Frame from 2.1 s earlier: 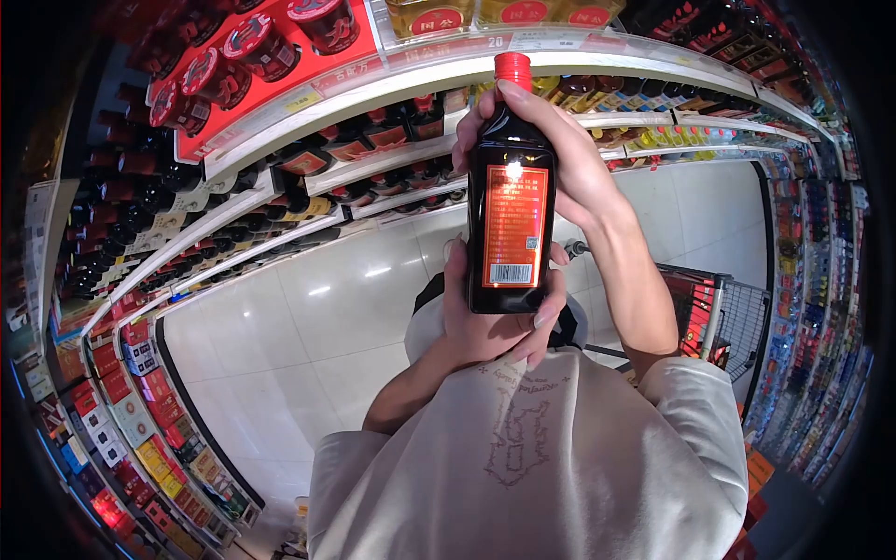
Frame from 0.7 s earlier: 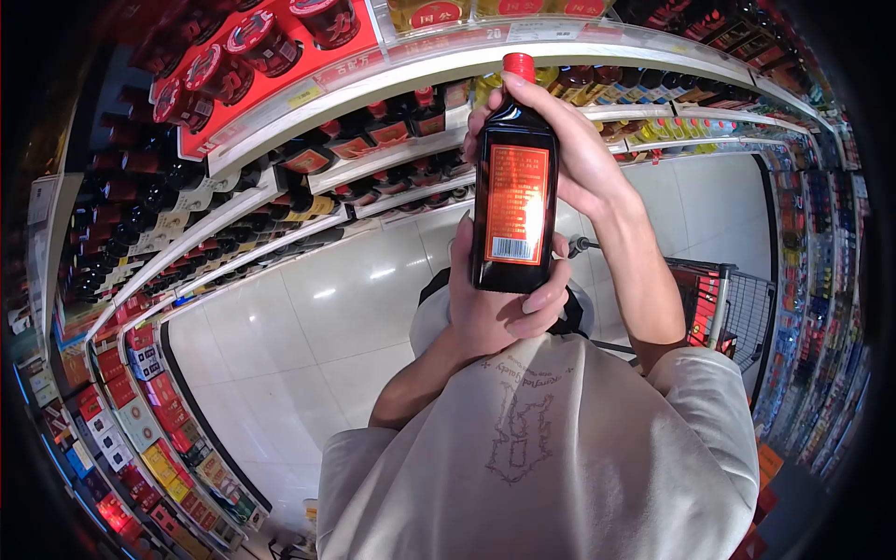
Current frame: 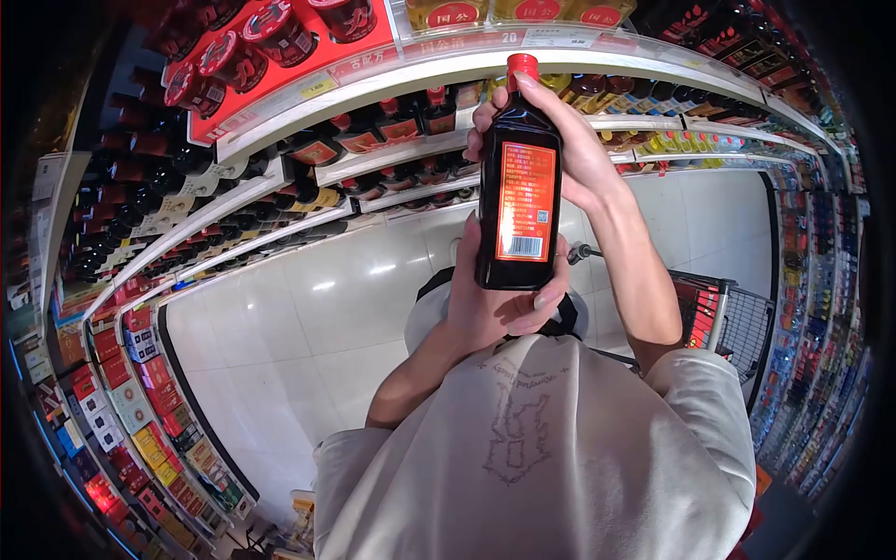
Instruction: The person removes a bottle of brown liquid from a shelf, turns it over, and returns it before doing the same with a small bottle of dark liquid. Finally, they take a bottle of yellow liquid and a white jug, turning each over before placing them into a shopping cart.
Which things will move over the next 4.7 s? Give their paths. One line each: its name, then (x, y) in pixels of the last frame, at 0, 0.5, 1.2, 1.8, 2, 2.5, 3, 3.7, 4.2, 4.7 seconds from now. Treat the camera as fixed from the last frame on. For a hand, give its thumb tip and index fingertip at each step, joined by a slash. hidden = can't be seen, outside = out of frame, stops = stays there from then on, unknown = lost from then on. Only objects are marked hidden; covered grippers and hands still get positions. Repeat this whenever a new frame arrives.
dark bottle with red cap and orange label: (519, 185) (509, 185) (514, 203) (507, 179) (506, 170) (511, 199) (501, 164) (487, 124) (473, 111) (467, 109)
left hand: (454, 211)/(568, 249) (452, 209)/(553, 248) (443, 234)/(547, 271) (516, 231)/(464, 186) (522, 221)/(470, 178) (493, 186)/(524, 210) (460, 157)/(490, 165) (456, 127)/(486, 135) (447, 132)/(468, 135) (454, 138)/(466, 137)
right hand: (525, 79)/(505, 108) (519, 90)/(500, 113) (534, 99)/(503, 131) (506, 149)/(519, 147) (497, 132)/(517, 140) (511, 197)/(508, 182) (497, 162)/(515, 152) (490, 113)/(511, 118) (484, 94)/(505, 100) (476, 89)/(492, 83)

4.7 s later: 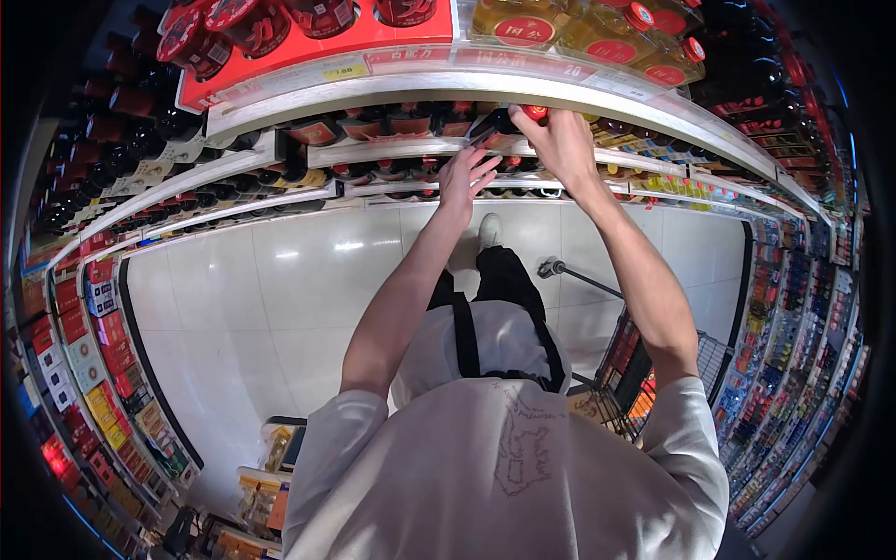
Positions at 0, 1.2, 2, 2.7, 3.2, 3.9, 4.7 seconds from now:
left hand: (469, 148)/(480, 148) (467, 152)/(471, 147) (479, 116)/(454, 119) (475, 108)/(455, 98) (477, 111)/(449, 115) (362, 126)/(335, 122) (368, 113)/(345, 130)
right hand: (514, 110)/(529, 105) (505, 101)/(518, 95) (494, 106)/(505, 92) (495, 106)/(505, 94) (495, 102)/(509, 94) (505, 145)/(522, 119) (495, 178)/(496, 166)

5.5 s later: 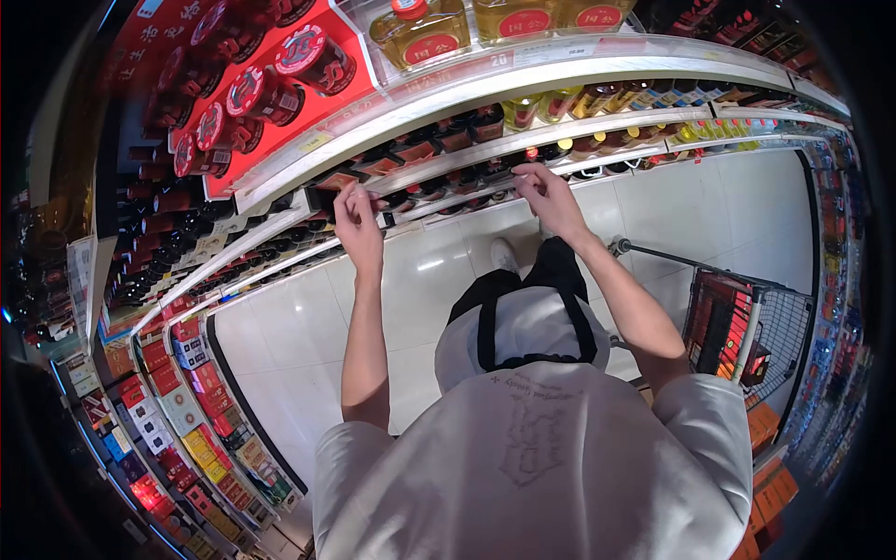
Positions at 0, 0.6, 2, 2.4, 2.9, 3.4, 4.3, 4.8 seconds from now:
yellow liquor bottle with red cap and red label: (521, 111) (521, 111) (542, 103) (558, 99) (549, 102) (545, 109) (561, 149) (597, 160)
left hand: (363, 190)/(360, 183) (541, 172)/(539, 153) (593, 77)/(573, 67) (607, 86)/(594, 75) (596, 108)/(588, 93) (601, 122)/(593, 102) (639, 156)/(639, 121) (709, 119)/(712, 80)
right hand: (518, 183)/(516, 172) (578, 178)/(569, 172) (578, 114)/(559, 114) (578, 108)/(562, 109) (574, 110)/(556, 117) (580, 111)/(550, 121) (609, 124)/(579, 132) (658, 159)/(642, 175)

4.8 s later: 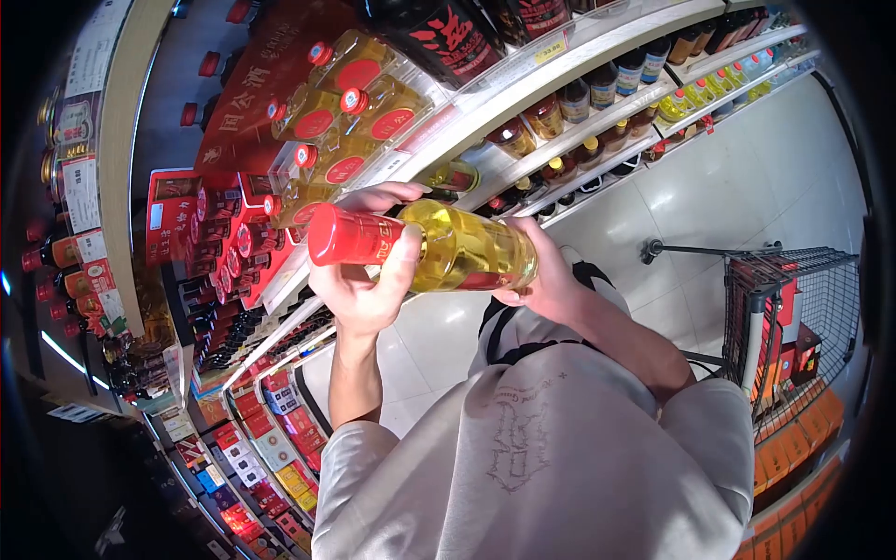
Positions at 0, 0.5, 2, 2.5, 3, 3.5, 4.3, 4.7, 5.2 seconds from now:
yellow liquor bottle with red cap and red label: (445, 248) (408, 279) (421, 271) (401, 293) (392, 302) (387, 295) (398, 321) (394, 334) (401, 344)
left hand: (414, 228)/(384, 199) (283, 239)/(304, 205) (330, 223)/(341, 180) (318, 278)/(326, 192) (314, 270)/(335, 230) (300, 230)/(322, 202) (310, 247)/(335, 230) (312, 291)/(326, 267) (329, 327)/(343, 298)
right hand: (511, 220)/(487, 247) (548, 287)/(523, 254) (556, 254)/(489, 273) (511, 267)/(456, 312) (490, 277)/(437, 307) (487, 342)/(490, 252) (467, 400)/(465, 300) (464, 382)/(457, 316) (493, 324)/(451, 350)

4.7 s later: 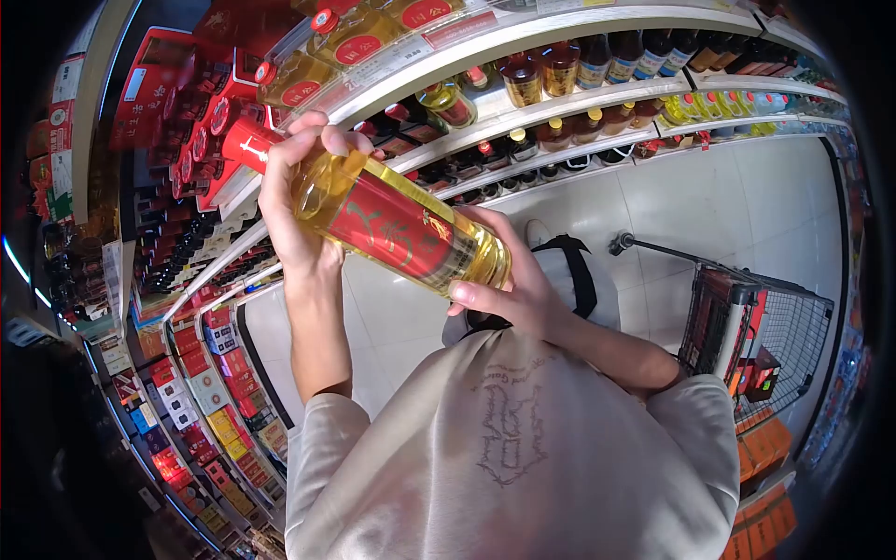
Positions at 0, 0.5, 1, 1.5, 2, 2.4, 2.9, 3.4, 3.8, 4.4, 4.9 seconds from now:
yellow liquor bottle with red cap and red label: (381, 214) (388, 225) (424, 204) (419, 198) (428, 189) (424, 187) (430, 180) (440, 177) (438, 178) (445, 171) (445, 178)
left hand: (295, 138)/(320, 117) (310, 169)/(336, 143) (373, 116)/(388, 106) (346, 116)/(372, 113) (337, 106)/(381, 105) (306, 115)/(355, 108) (349, 94)/(377, 99) (384, 81)/(413, 88) (406, 91)/(415, 93) (393, 63)/(412, 74) (392, 53)/(415, 69)
right hand: (454, 290)/(451, 217) (499, 225)/(437, 258) (487, 214)/(431, 243) (510, 201)/(450, 222) (536, 194)/(467, 216) (536, 191)/(466, 215) (527, 184)/(463, 210) (527, 186)/(466, 209) (502, 206)/(449, 265) (539, 186)/(457, 223) (526, 220)/(460, 255)

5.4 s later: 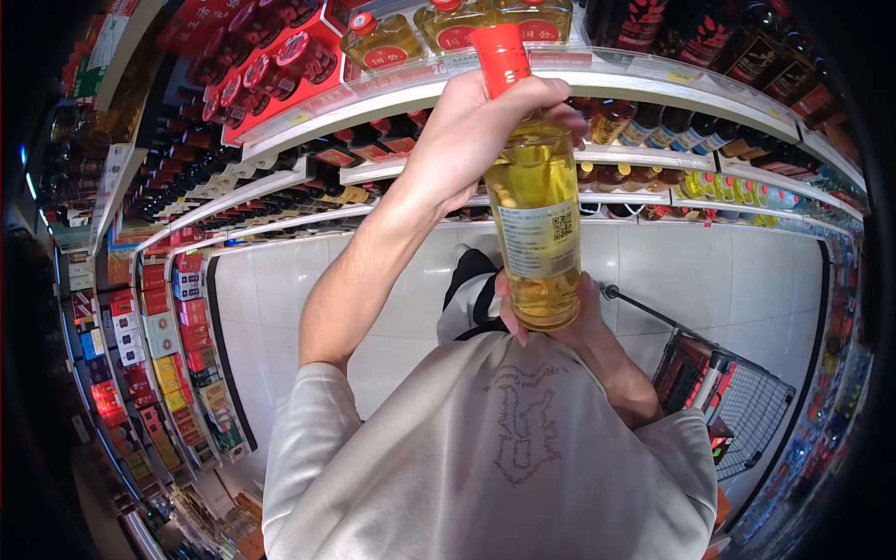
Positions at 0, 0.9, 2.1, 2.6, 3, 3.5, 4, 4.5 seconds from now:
yellow liquor bottle with red cap and red label: (533, 199) (553, 202) (519, 207) (523, 189) (529, 210) (537, 187) (545, 195) (550, 175)
left hand: (559, 86)/(561, 101) (590, 103)/(591, 119) (506, 191)/(501, 133) (489, 142)/(472, 140) (526, 205)/(501, 170) (518, 148)/(495, 143) (562, 209)/(541, 195) (561, 204)/(545, 188)
right hand: (590, 261)/(495, 264) (615, 248)/(514, 247) (592, 214)/(545, 215) (591, 213)/(578, 194) (574, 206)/(543, 223) (601, 206)/(581, 189) (585, 190)/(550, 187) (573, 170)/(544, 166)

